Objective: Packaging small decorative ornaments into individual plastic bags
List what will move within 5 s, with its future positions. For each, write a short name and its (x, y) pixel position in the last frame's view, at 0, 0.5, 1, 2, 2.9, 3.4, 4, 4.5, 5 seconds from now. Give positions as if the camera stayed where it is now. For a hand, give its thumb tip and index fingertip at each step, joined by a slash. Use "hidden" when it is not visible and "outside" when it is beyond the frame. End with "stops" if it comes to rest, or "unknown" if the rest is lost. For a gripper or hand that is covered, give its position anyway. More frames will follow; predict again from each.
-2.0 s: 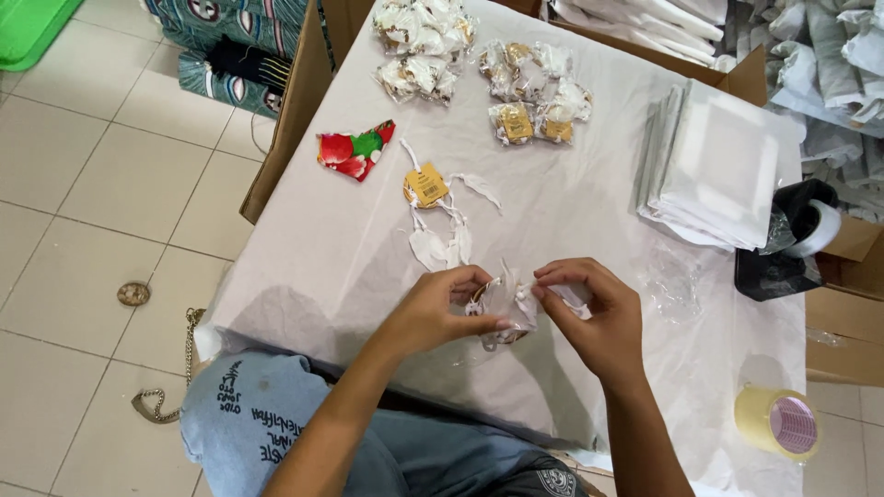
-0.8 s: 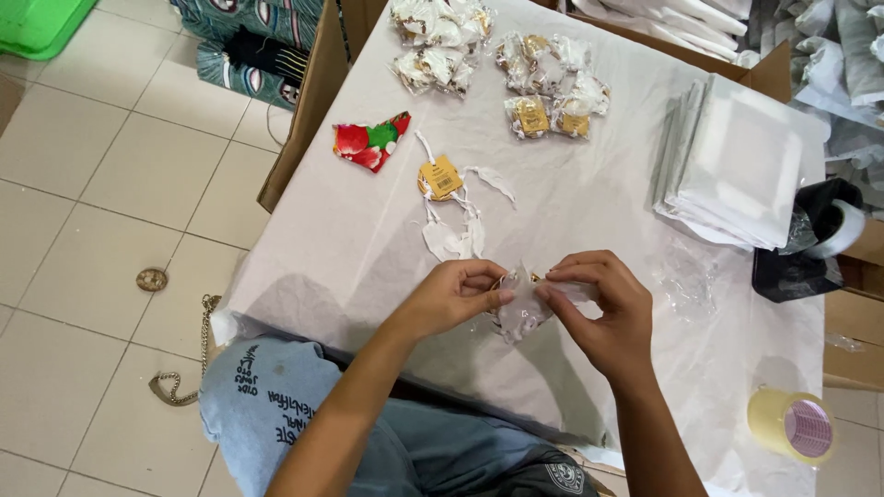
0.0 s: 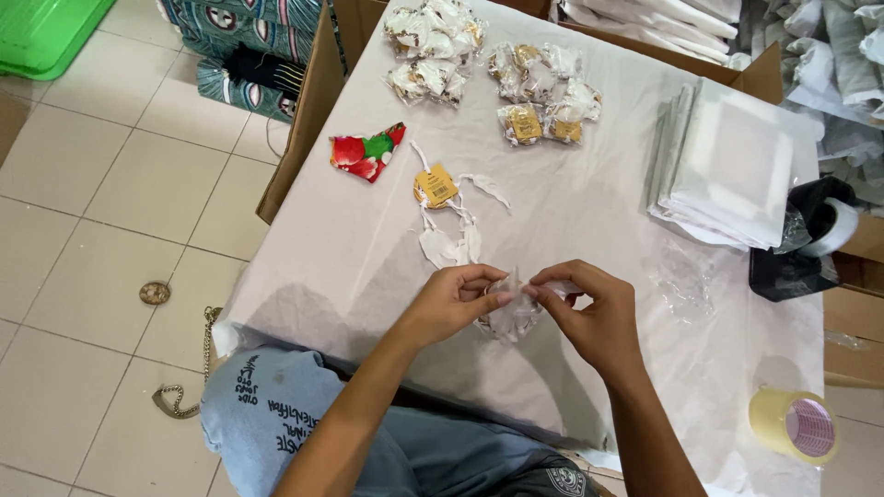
ornament in small clear plastic bag: (512, 309) (499, 312) (502, 310) (494, 295) (491, 294) (501, 296) (500, 302) (498, 297) (504, 307)
left hand: (513, 299)/(515, 281) (511, 288)/(513, 273) (511, 287)/(511, 273) (499, 263)/(500, 258) (497, 260)/(499, 259) (502, 268)/(504, 256) (508, 277)/(505, 264) (505, 263)/(507, 261) (508, 267)/(513, 267)
right hand: (528, 289)/(533, 279) (530, 290)/(520, 271) (530, 279)/(533, 275) (516, 296)/(514, 283) (517, 293)/(511, 281) (515, 291)/(508, 287) (520, 287)/(522, 267) (521, 272)/(521, 294) (525, 272)/(527, 261)

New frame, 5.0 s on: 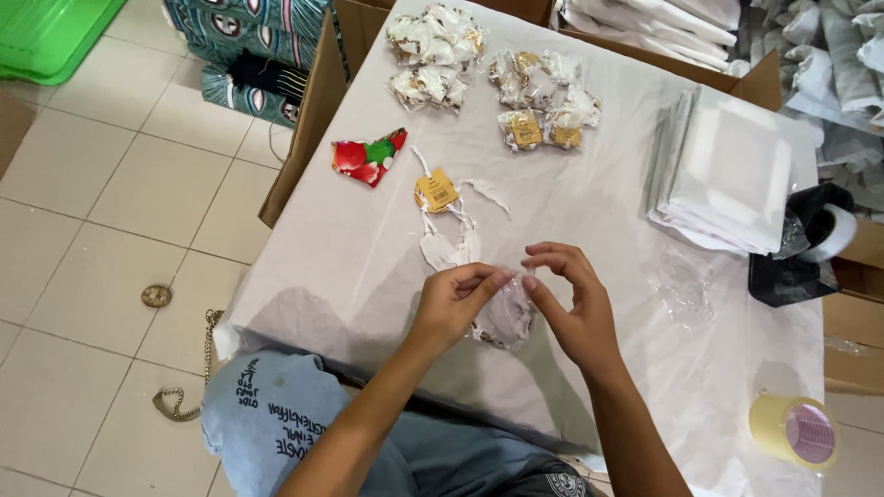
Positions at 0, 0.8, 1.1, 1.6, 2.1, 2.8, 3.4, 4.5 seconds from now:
ornament in small clear plastic bag: (503, 313) (490, 315) (491, 312) (502, 317) (499, 311) (500, 307) (493, 295) (501, 290)
left hand: (507, 274)/(511, 274) (494, 266)/(501, 274) (497, 261)/(504, 271) (518, 292)/(514, 274) (516, 285)/(512, 266) (516, 287)/(510, 263) (509, 266)/(503, 248) (516, 291)/(504, 249)
right hand: (523, 279)/(525, 268) (501, 313)/(497, 306) (506, 307)/(500, 313) (525, 285)/(513, 307) (511, 299)/(515, 306) (517, 305)/(516, 289) (505, 281)/(509, 300) (536, 273)/(534, 289)

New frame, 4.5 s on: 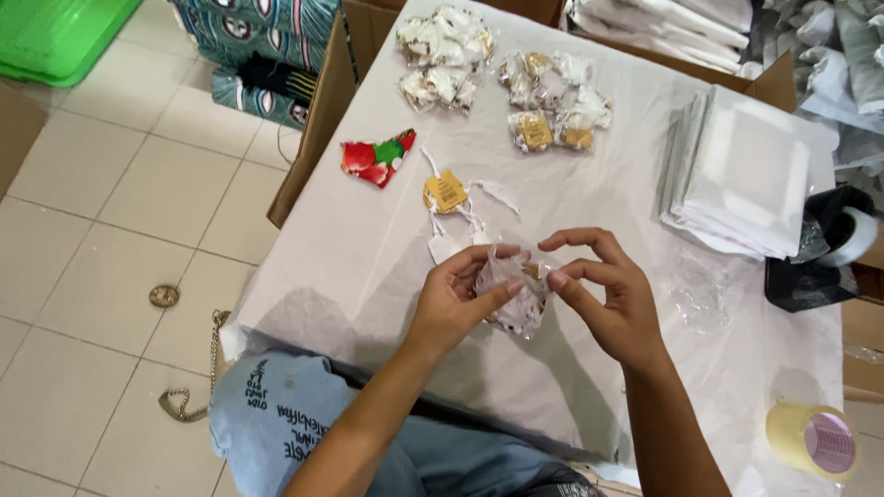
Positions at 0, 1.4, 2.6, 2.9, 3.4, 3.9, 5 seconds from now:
ornament in small clear plastic bag: (514, 293) (514, 301) (514, 295) (505, 295) (508, 301) (510, 303) (525, 315)
left hand: (529, 293)/(517, 250) (530, 288)/(517, 268) (528, 293)/(516, 273) (532, 291)/(525, 275) (525, 289)/(530, 283) (524, 293)/(521, 278) (541, 315)/(532, 300)
right hand: (551, 275)/(548, 291) (553, 279)/(556, 276) (545, 297)/(548, 270) (586, 271)/(551, 302) (546, 311)/(538, 291) (548, 296)/(545, 288) (591, 295)/(590, 295)

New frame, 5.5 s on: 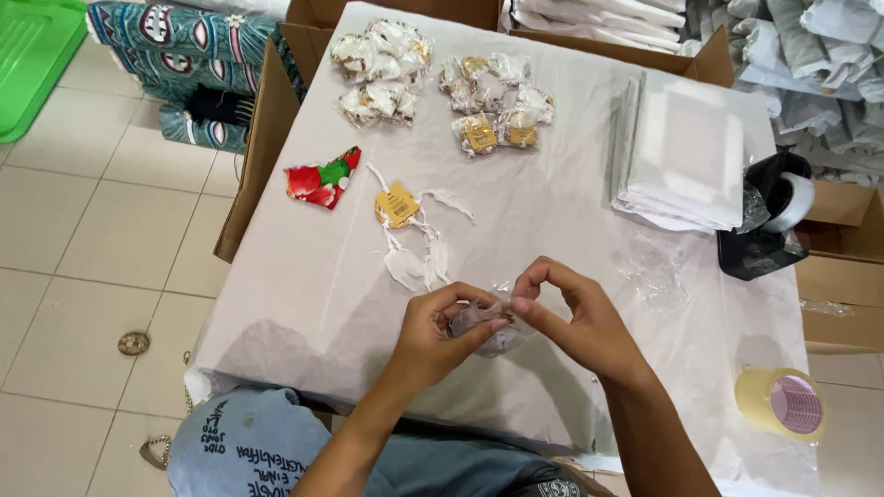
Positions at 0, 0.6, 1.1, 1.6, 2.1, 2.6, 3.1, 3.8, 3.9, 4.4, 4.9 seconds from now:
ornament in small clear plastic bag: (488, 324) (502, 297) (506, 259) (507, 256) (508, 255) (506, 257) (505, 259) (503, 259) (504, 259) (496, 258) (496, 259)
left hand: (500, 327)/(493, 307) (513, 306)/(505, 294) (499, 289)/(502, 291) (496, 282)/(498, 279) (495, 264)/(491, 265) (492, 261)/(485, 266) (490, 262)/(483, 272) (487, 263)/(482, 273) stops
right hand: (513, 307)/(514, 297) (521, 295)/(525, 287) (528, 287)/(522, 283) (533, 277)/(530, 279) (532, 263)/(531, 272) (528, 261)/(534, 275) (523, 261)/(535, 275) (536, 264)/(546, 274) (539, 263)/(550, 272) (501, 243)/(521, 204) (494, 248)/(508, 215)

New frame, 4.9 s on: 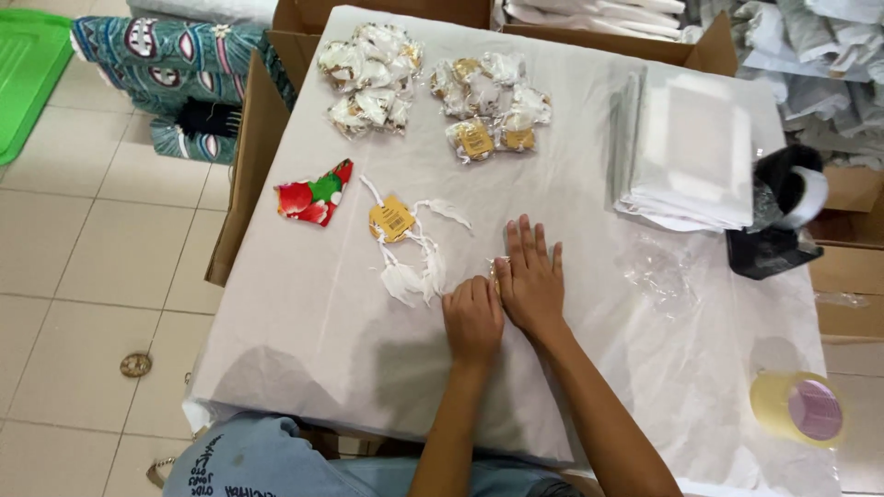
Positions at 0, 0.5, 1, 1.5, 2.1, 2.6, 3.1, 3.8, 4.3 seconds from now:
ornament in small clear plastic bag: (499, 272) (508, 280) (519, 291) (511, 297) (511, 218) (517, 153) (504, 85) stops
left hand: (493, 283)/(489, 292) (490, 282)/(488, 290) (491, 283)/(488, 294) (479, 284)/(485, 293) (471, 286)/(475, 281) (474, 287)/(480, 284) (477, 288)/(479, 283) (484, 290)/(488, 286) (485, 291)/(489, 288)
right hand: (496, 260)/(509, 224) (515, 237)/(533, 209) (571, 229)/(551, 210) (501, 311)/(516, 272) (511, 236)/(513, 226) (523, 162)/(527, 167) (491, 258)/(479, 240) (495, 259)/(484, 240) (496, 249)/(487, 243)

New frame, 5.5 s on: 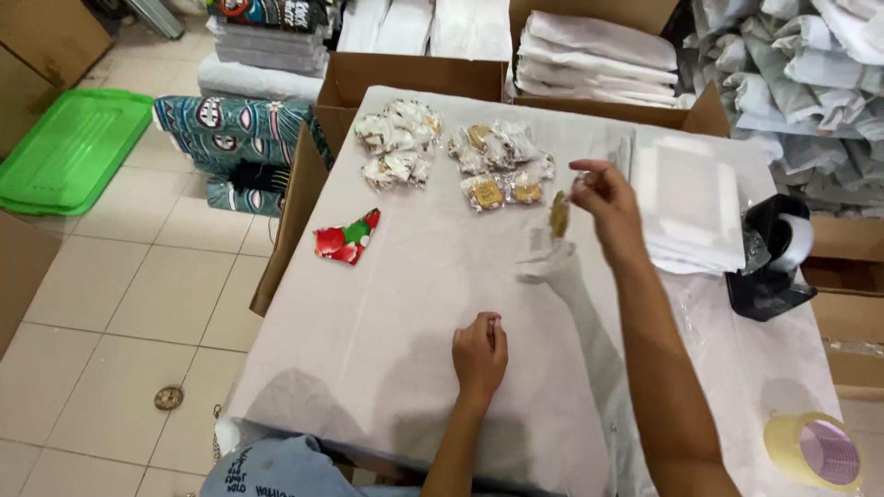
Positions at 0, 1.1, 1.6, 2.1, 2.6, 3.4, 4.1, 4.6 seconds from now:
white feather dreamcatcher with yellow tag: (558, 222) (464, 339) (464, 357) (457, 347) (441, 357) (492, 329) (486, 379) (494, 356)
left hand: (496, 323)/(500, 322) (452, 323)/(450, 310) (436, 316)/(458, 308) (420, 316)/(448, 302) (401, 317)/(439, 296) (459, 321)/(472, 306) (473, 326)/(492, 332) (461, 305)/(507, 325)
right hand: (574, 189)/(574, 166) (510, 322)/(502, 325) (511, 332)/(507, 321) (507, 328)/(499, 306) (467, 348)/(482, 349) (504, 319)/(507, 316) (503, 385)/(497, 374) (495, 353)/(509, 322)

